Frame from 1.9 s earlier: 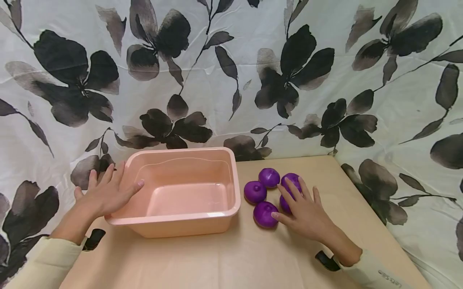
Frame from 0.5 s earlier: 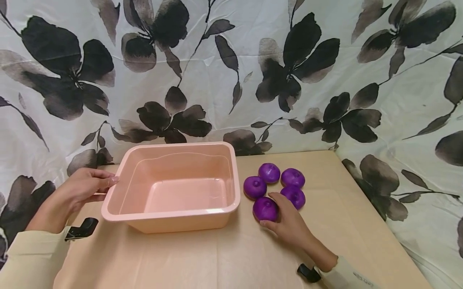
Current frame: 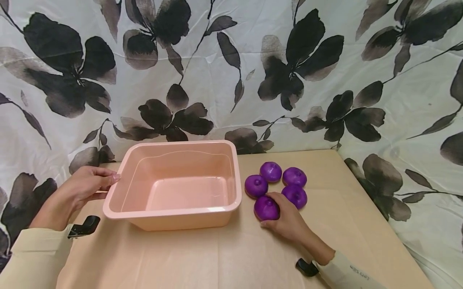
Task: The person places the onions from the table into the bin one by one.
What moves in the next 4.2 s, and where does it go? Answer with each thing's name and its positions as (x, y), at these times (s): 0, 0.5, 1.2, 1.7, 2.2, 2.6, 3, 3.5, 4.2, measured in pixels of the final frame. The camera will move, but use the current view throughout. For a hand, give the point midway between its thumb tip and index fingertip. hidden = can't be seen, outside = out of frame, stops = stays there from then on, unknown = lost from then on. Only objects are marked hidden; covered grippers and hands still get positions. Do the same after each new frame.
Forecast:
purple onion: (266, 209) (267, 209) (269, 204) (265, 197) (252, 193) (237, 190) (224, 182) (212, 174) (190, 168)
right hand: (268, 209) (269, 210) (270, 207) (266, 201) (253, 197) (238, 193) (224, 187) (214, 177) (191, 171)

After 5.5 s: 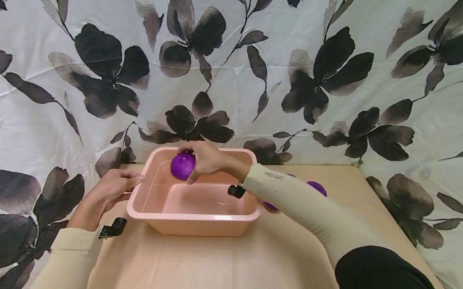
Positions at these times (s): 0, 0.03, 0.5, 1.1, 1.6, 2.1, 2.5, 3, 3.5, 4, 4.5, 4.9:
purple onion: (184, 166) (183, 166) (179, 170) (174, 172) (171, 179) (171, 183) (171, 186) (182, 191) stops
right hand: (187, 169) (186, 169) (182, 172) (178, 174) (177, 182) (176, 187) (176, 190) (171, 183) (184, 171) (239, 159) (290, 158) (313, 166)

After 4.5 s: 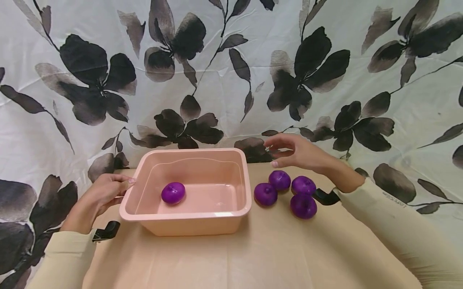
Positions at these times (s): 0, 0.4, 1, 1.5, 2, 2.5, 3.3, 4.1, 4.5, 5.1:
purple onion: (303, 206) (303, 206) (303, 206) (303, 206) (301, 201) (298, 202) (291, 204) (283, 200) (277, 187) (257, 183)
right hand: (274, 155) (297, 161) (314, 188) (313, 198) (307, 202) (304, 203) (297, 206) (288, 202) (283, 190) (263, 186)

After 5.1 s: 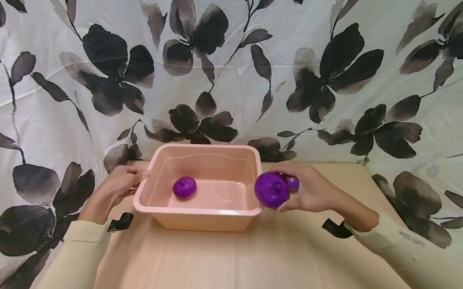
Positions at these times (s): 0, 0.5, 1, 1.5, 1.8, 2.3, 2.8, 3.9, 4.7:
purple onion: (271, 189) (251, 189) (237, 187) (220, 188) (211, 186) (200, 181) (189, 182) (173, 193) (172, 198)
right hand: (277, 192) (256, 192) (243, 191) (222, 194) (215, 190) (205, 184) (193, 186) (179, 198) (177, 203)

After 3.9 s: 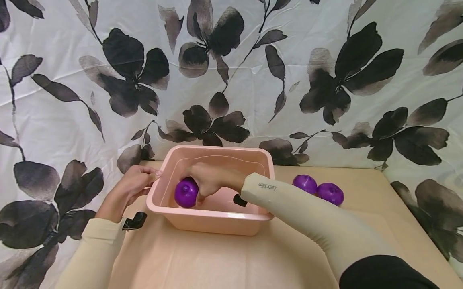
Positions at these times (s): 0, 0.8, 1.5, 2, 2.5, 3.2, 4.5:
purple onion: (187, 193) (186, 197) (183, 202) (190, 205) stops
purple onion: (330, 194) (330, 194) (330, 194) (330, 194) (330, 194) (330, 194) (336, 182)
right hand: (194, 198) (191, 203) (190, 206) (189, 186) (263, 167) (339, 184) (335, 180)

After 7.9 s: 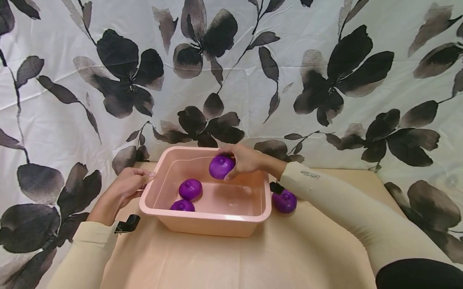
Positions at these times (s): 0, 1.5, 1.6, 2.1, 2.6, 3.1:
purple onion: (222, 167) (220, 176) (220, 176) (220, 178) (230, 189) (230, 189)
right hand: (224, 169) (223, 178) (223, 179) (224, 181) (225, 178) (230, 164)

